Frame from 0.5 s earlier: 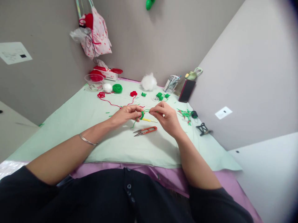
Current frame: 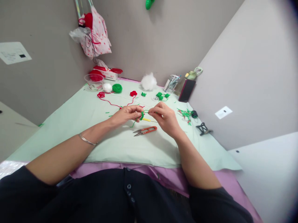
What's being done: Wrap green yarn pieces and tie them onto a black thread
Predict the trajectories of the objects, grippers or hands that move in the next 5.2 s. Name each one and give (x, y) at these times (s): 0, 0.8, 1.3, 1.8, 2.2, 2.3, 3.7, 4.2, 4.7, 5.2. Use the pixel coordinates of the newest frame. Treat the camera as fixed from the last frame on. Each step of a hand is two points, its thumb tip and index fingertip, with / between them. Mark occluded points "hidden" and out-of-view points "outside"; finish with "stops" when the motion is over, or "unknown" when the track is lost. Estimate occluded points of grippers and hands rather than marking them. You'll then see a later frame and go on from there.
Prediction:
thin metal needle: (146, 111) (143, 111) (148, 110) (153, 108) (146, 111) (146, 111) hidden hidden hidden hidden
right hand: (151, 112)/(148, 114) (145, 116)/(141, 113) (166, 102)/(163, 106) (157, 108)/(155, 108) (152, 112)/(148, 113) (152, 112)/(148, 113) (145, 117)/(142, 117) (151, 113)/(150, 113) (170, 101)/(167, 104) (157, 106)/(158, 101)

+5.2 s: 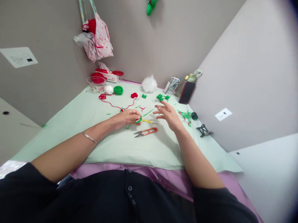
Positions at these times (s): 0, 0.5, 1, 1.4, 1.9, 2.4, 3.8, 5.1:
green and red crochet piece: (139, 120) (138, 115) (136, 112) (138, 115) (138, 115) (124, 110) hidden (123, 109)
red thread snips: (146, 132) (145, 128) (146, 116) (146, 117) (147, 117) (145, 138) stops
short green yarn strand: hidden hidden hidden hidden hidden (134, 119) (145, 112) hidden
left hand: (143, 118)/(141, 118) (139, 112)/(138, 114) (138, 110)/(136, 112) (140, 112)/(137, 114) (140, 112)/(138, 113) (127, 105)/(126, 105) (142, 117)/(139, 117) (144, 121)/(141, 122)
right hand: (158, 108)/(158, 103) (147, 128)/(145, 130) (147, 113)/(144, 122) (144, 114)/(144, 121) (147, 112)/(145, 119) (150, 114)/(145, 114) (154, 106)/(154, 108) (169, 112)/(169, 112)

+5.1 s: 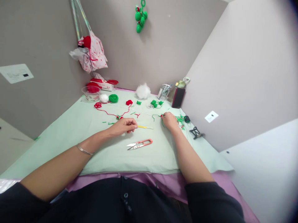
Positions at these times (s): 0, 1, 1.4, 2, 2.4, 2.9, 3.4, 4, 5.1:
green and red crochet piece: (162, 116) (137, 121) (137, 120) (139, 121) (137, 124) (137, 122) (137, 123) (138, 120) (135, 122)
left hand: (139, 127)/(136, 129) (139, 123)/(139, 124) (139, 122)/(139, 120) (139, 122)/(137, 120) (139, 122)/(136, 123) (138, 122)/(138, 118) (139, 123)/(136, 122) (139, 124)/(135, 118) (138, 123)/(137, 121)
right hand: (163, 117)/(163, 116) (141, 120)/(139, 121) (139, 122)/(140, 123) (139, 122)/(139, 121) (138, 124)/(137, 123) (140, 122)/(138, 121) (137, 125)/(137, 122) (139, 122)/(140, 120) (145, 119)/(144, 119)

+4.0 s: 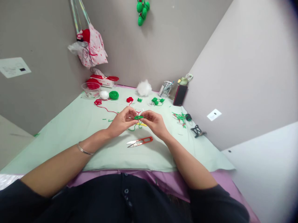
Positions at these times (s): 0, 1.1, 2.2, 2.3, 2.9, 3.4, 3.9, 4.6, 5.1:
green and red crochet piece: (138, 118) (136, 119) (137, 122) (137, 122) (137, 121) (137, 121) (137, 122) (134, 116) (132, 115)
thin metal needle: hidden (143, 116) (142, 120) (141, 120) (139, 119) (140, 118) (139, 119) (139, 121) (145, 124)
left hand: (139, 121)/(136, 115) (139, 121)/(138, 118) (138, 123)/(140, 122) (139, 123)/(140, 123) (140, 120)/(138, 121) (139, 120)/(138, 120) (141, 122)/(138, 122) (137, 118)/(134, 116) (136, 117)/(132, 114)
right hand: (140, 119)/(140, 117) (146, 116)/(145, 117) (146, 118)/(142, 121) (145, 118)/(141, 122) (142, 119)/(138, 119) (142, 119)/(138, 118) (139, 121)/(137, 121) (140, 120)/(140, 121) (148, 122)/(147, 123)

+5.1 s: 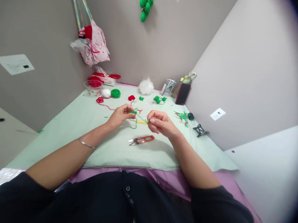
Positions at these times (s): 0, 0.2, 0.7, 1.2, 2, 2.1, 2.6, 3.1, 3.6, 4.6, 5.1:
green and red crochet piece: (134, 113) (133, 112) (137, 114) (139, 117) (139, 117) (139, 117) (139, 117) (139, 118) (139, 117) (137, 121) (138, 120)
thin metal needle: (147, 122) (148, 125) hidden hidden hidden hidden (144, 114) (141, 117) (144, 115) (150, 109) (142, 116)
left hand: (138, 115)/(133, 112) (138, 114)/(133, 112) (139, 116)/(135, 114) (141, 119)/(136, 117) (141, 117)/(140, 115) (141, 118)/(140, 116) (141, 118)/(140, 116) (141, 119)/(141, 118) (141, 119)/(140, 117) (139, 122)/(138, 121) (139, 120)/(137, 120)
right hand: (150, 120)/(149, 121) (150, 124)/(147, 124) (143, 117)/(139, 115) (141, 118)/(138, 117) (147, 115)/(143, 109) (149, 113)/(145, 106) (149, 113)/(144, 114) (146, 116)/(142, 117) (142, 119)/(139, 117) (153, 107)/(153, 110) (145, 116)/(144, 116)

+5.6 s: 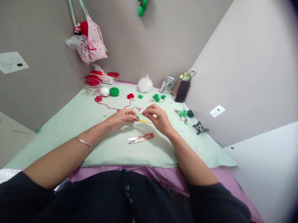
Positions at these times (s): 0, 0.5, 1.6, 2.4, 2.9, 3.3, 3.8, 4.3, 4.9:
thin metal needle: (141, 115) (141, 115) (146, 111) (161, 101) (143, 114) (143, 114) (143, 114) (143, 114) (142, 117)
right hand: (144, 114)/(142, 115) (144, 115)/(142, 117) (147, 110)/(147, 112) (161, 101)/(161, 102) (148, 113)/(144, 114) (147, 113)/(143, 115) (147, 113)/(143, 115) (147, 113)/(143, 115) (144, 116)/(142, 117)

